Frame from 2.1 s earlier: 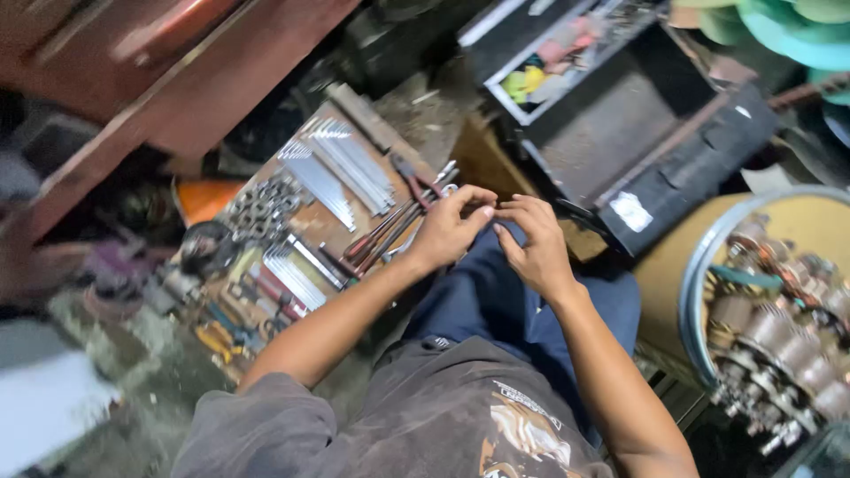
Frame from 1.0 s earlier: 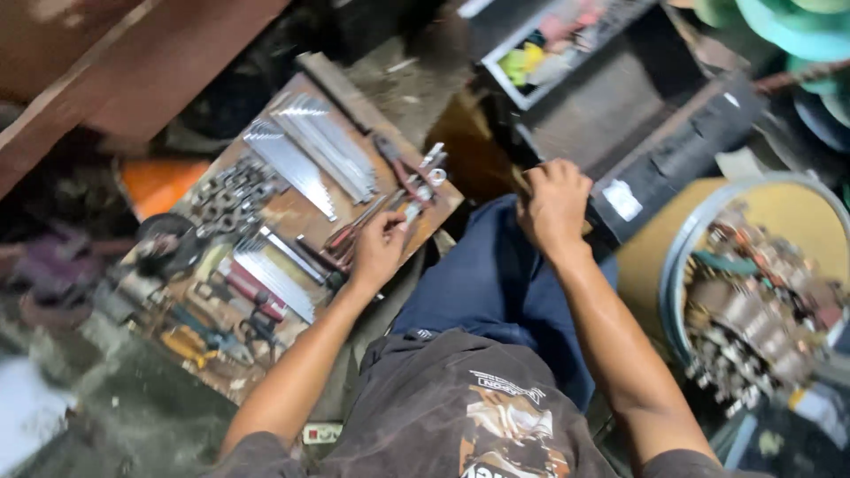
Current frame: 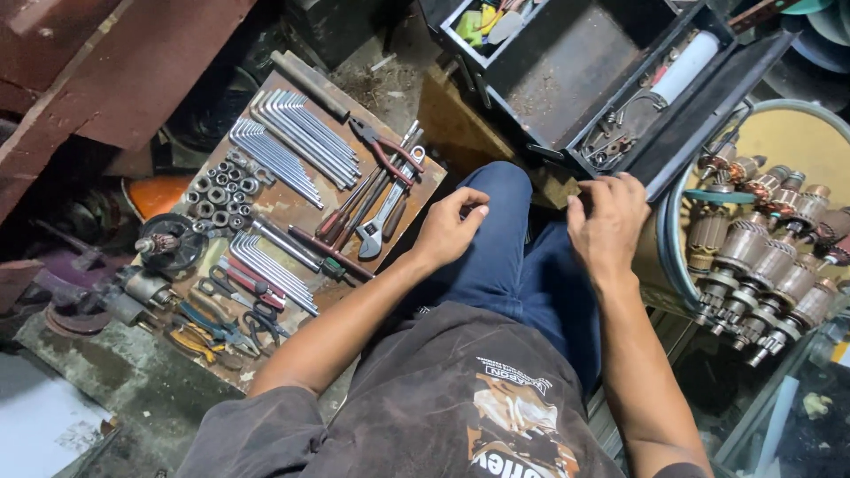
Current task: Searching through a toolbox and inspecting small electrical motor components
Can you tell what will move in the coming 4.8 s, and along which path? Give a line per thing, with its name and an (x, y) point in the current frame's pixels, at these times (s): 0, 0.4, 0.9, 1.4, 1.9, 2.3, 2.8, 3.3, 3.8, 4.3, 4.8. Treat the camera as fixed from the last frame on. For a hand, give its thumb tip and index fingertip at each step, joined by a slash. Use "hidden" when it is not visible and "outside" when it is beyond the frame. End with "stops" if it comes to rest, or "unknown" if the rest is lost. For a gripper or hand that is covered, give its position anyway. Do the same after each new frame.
small dark hex key: hidden hidden hidden (583, 145) (592, 122) (579, 123) hidden hidden hidden hidden hidden
left hand: (483, 212)/(487, 201) (536, 184)/(541, 172) (567, 159)/(568, 148) (576, 156)/(578, 141) (575, 135)/(576, 128) (559, 141)/(555, 137) (578, 148)/(576, 150) (577, 39)/(572, 24) outside (593, 91)/(594, 84) (582, 180)/(569, 171)
right hand: (570, 199)/(580, 188) (590, 155)/(597, 143) (580, 147)/(576, 141) (598, 150)/(599, 140) (614, 116)/(617, 114) (591, 143)/(605, 134) (635, 102)/(632, 99) (586, 51)/(593, 36) (585, 22)/(591, 1) (621, 133)/(621, 137) (610, 140)/(603, 147)

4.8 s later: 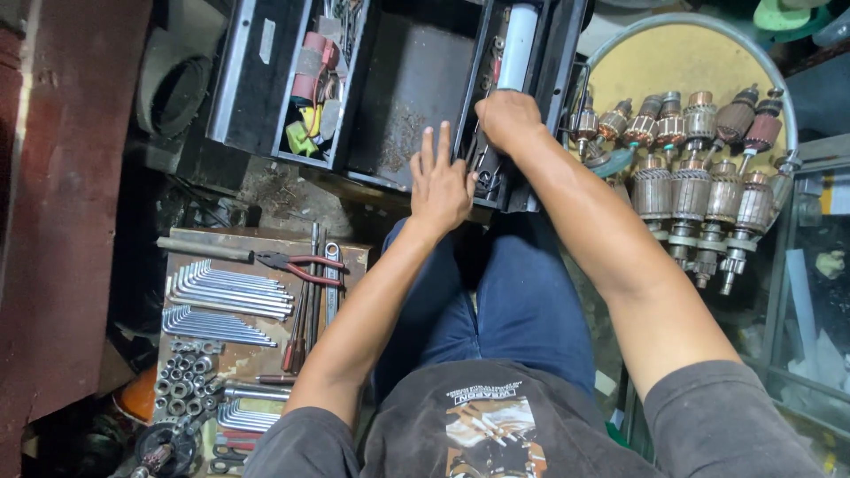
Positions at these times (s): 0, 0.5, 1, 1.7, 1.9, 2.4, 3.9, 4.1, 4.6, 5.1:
long thin metal rod: hidden hidden hidden (479, 89) (480, 91) (420, 61) (287, 16) (301, 17) (308, 14) (318, 17)
left hand: (473, 176)/(461, 171) (466, 179)/(461, 168) (463, 180)/(457, 170) (476, 170)/(461, 152) (475, 174)/(474, 167) (399, 140)/(402, 133) (327, 103)/(320, 97) (334, 108)/(314, 87) (340, 88)/(320, 65) (332, 72)/(318, 63)
right hand: (490, 112)/(490, 118) (475, 142)/(479, 134) (458, 143)/(476, 116) (481, 123)/(483, 134) (477, 131)/(480, 134) (421, 114)/(430, 109) (352, 75)/(353, 63) (413, 80)/(416, 69) (461, 93)/(462, 86) (482, 104)/(471, 99)

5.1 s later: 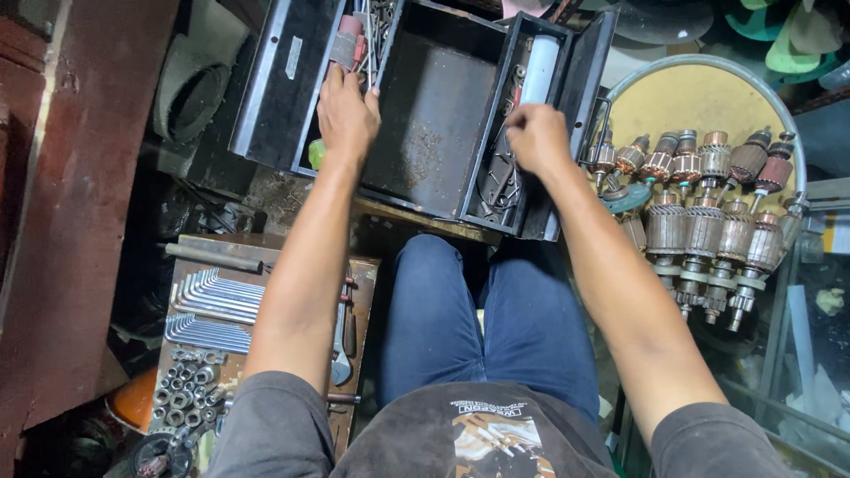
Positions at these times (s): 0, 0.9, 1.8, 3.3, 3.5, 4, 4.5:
white cylindrical tube: (538, 72) (538, 72) (538, 72) hidden hidden (524, 143) hidden
long thin metal rod: (371, 42) (372, 63) stops
short dark metal bar: hidden (499, 178) (342, 99) (432, 156) stops
left hand: (374, 92)/(360, 82) (495, 192)/(487, 181) (373, 127)/(374, 124) (504, 162)/(501, 155) (503, 157)/(501, 156) (506, 146)/(506, 142) (511, 135)/(510, 133)
right hand: (519, 133)/(507, 127) (511, 147)/(514, 139) (379, 82)/(380, 74) (525, 106)/(512, 110) (520, 108)/(509, 110) (532, 103)/(526, 96) (533, 125)/(525, 122)

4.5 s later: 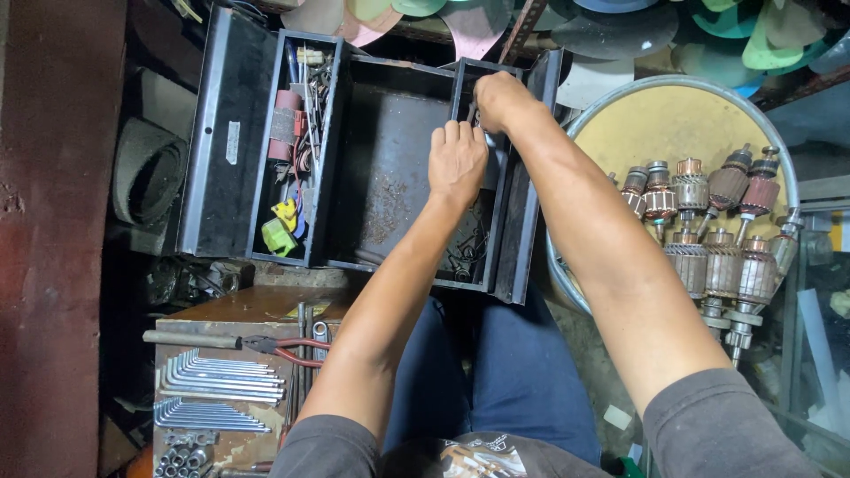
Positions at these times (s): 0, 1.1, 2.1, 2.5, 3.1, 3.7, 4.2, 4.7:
left hand: (472, 141)/(470, 139) (474, 145)/(469, 122) (464, 187)/(458, 171) (460, 180)/(457, 167) (471, 167)/(463, 143) (472, 175)/(464, 161) (464, 171)/(459, 149) (464, 166)/(456, 164)
right hand: (498, 118)/(489, 114) (481, 113)/(481, 102) (462, 151)/(461, 156) (480, 101)/(466, 87) (477, 80)/(475, 77) (466, 117)/(462, 114) (477, 84)/(488, 70) (481, 111)/(478, 103)

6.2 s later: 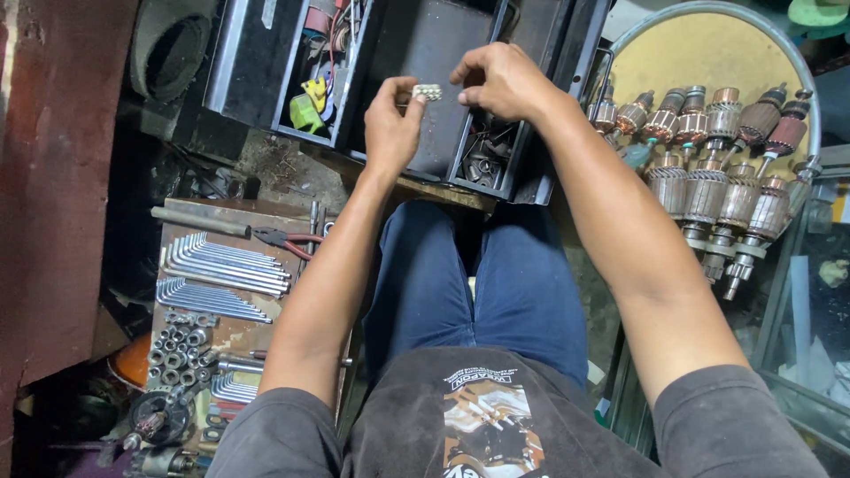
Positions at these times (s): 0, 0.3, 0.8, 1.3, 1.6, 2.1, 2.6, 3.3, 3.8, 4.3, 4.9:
small white terminal block: (426, 92) (406, 128) (405, 134) (405, 142) stops
small thin metal pin: hidden hidden hidden hidden hidden hidden hidden (454, 148) (454, 145) (382, 118) hidden
left hand: (418, 100)/(414, 86) (406, 132)/(398, 121) (424, 149)/(419, 134) (435, 162)/(431, 145) (434, 163)/(429, 144) (396, 147)/(400, 143) (402, 169)/(400, 162) (439, 159)/(438, 147) (448, 161)/(450, 150) (377, 119)/(375, 108) (312, 103)/(307, 94)
right hand: (465, 99)/(456, 79) (488, 143)/(484, 137) (473, 121)/(472, 129) (471, 134)/(463, 128) (467, 120)/(466, 116) (455, 135)/(452, 123) (451, 165)/(452, 155) (465, 128)/(468, 129) (466, 121)/(466, 125) (449, 122)/(450, 109) (476, 105)/(474, 94)

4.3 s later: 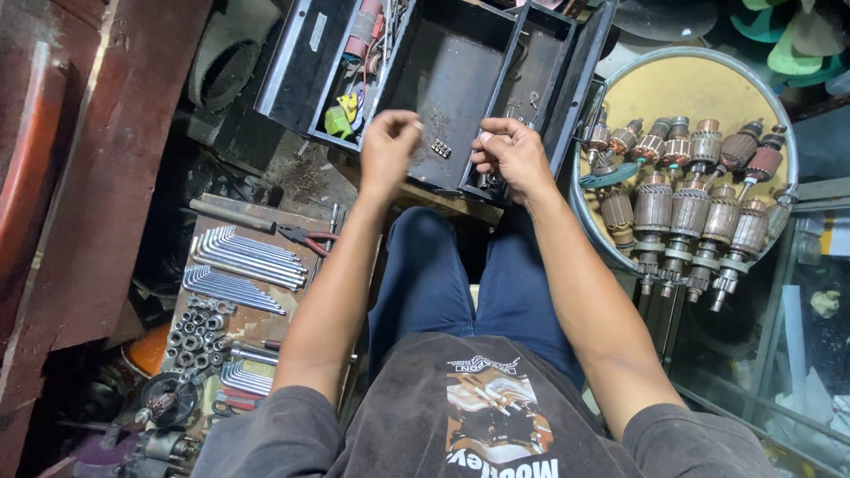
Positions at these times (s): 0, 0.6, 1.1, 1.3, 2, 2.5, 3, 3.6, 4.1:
small black motor component: hidden hidden hidden hidden (494, 130) (476, 139) (463, 156) (475, 173) (467, 178)
left hand: (421, 128)/(420, 120) (363, 114)/(359, 107) (374, 104)/(372, 96) (448, 138)/(445, 130) (489, 156)/(491, 144) (466, 154)/(465, 140) (450, 164)/(452, 149) (471, 188)/(462, 166) (467, 191)/(463, 164)
right hand: (485, 134)/(484, 125) (510, 121)/(508, 112) (525, 138)/(517, 127) (512, 153)/(509, 154) (504, 123)/(500, 111) (493, 139)/(487, 122) (474, 169)/(472, 144) (489, 172)/(479, 159) (482, 182)/(473, 172)

